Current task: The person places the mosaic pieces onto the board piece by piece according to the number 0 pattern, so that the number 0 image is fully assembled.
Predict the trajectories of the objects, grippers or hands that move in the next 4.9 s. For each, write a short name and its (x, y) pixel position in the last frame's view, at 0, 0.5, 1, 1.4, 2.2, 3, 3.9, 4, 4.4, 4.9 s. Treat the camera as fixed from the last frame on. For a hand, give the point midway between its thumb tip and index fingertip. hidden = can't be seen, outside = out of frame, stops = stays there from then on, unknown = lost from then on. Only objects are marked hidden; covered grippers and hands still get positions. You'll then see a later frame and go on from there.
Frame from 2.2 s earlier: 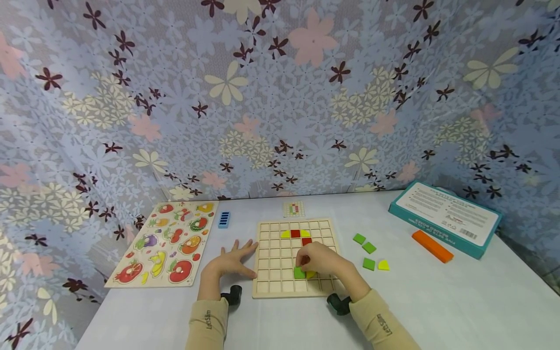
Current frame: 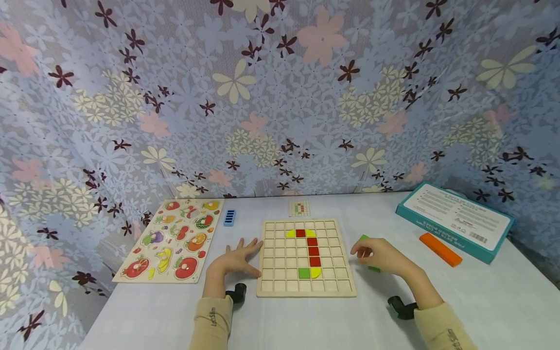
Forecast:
yellow quarter-circle tile: (390, 268) (390, 268) (390, 268) (389, 268) (371, 257) (334, 253) (300, 259) (298, 261) (294, 269) (292, 273)
right hand: (360, 257) (383, 261) (393, 267) (392, 267) (372, 256) (339, 252) (304, 258) (302, 259) (301, 265) (299, 270)

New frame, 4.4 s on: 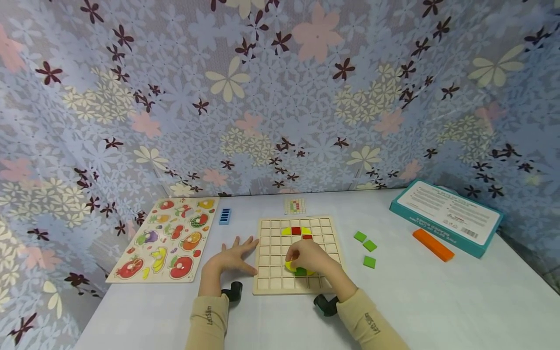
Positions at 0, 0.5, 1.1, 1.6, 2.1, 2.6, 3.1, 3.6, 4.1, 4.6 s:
green square tile: (360, 236) (360, 236) (360, 236) (360, 236) (360, 236) (360, 236) (360, 235) (359, 239) (357, 236) (343, 229)
right hand: (297, 262) (295, 267) (297, 265) (313, 243) (334, 232) (348, 229) (360, 238) (362, 242) (359, 235) (346, 227)

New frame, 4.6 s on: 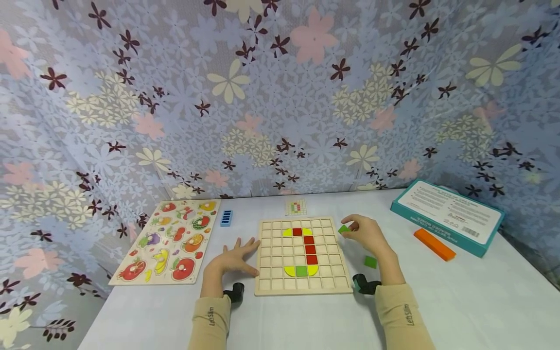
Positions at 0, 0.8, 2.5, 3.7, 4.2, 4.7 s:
green square tile: (344, 229) (305, 233) (287, 241) stops
right hand: (347, 228) (313, 230) (297, 237) (316, 238) (328, 237) (339, 235)

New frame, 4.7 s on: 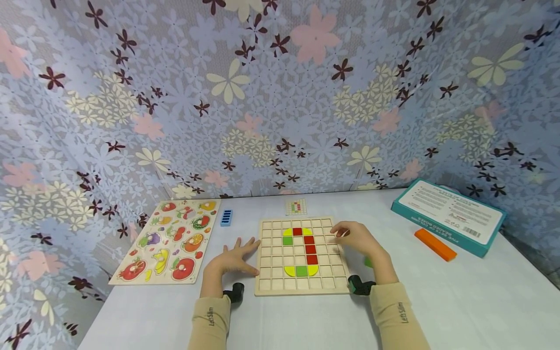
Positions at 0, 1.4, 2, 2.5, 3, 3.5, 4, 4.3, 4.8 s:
green square tile: hidden (371, 247) (367, 244) (353, 236) (344, 234) (336, 234) (320, 233) (309, 237) (297, 243)
right hand: (339, 235) (372, 245) (369, 239) (359, 234) (351, 232) (343, 229) (327, 230) (316, 234) (306, 238)

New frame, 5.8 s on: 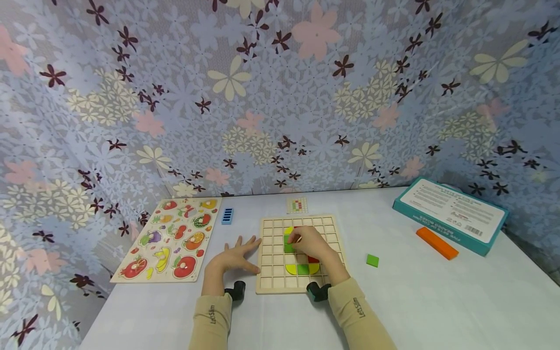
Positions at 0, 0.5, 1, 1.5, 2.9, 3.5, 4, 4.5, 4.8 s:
green square tile: (373, 261) (373, 261) (373, 261) (373, 261) (373, 261) (371, 260) (370, 252) (366, 245) (358, 240)
right hand: (297, 244) (297, 247) (298, 247) (310, 246) (360, 247) (372, 259) (373, 252) (366, 244) (361, 238)

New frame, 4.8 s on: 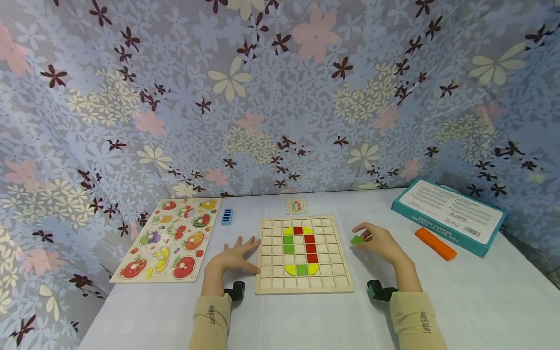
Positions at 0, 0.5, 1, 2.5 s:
green square tile: (357, 240) (344, 238) (332, 239) (290, 257)
right hand: (360, 238) (352, 236) (340, 236) (298, 249)

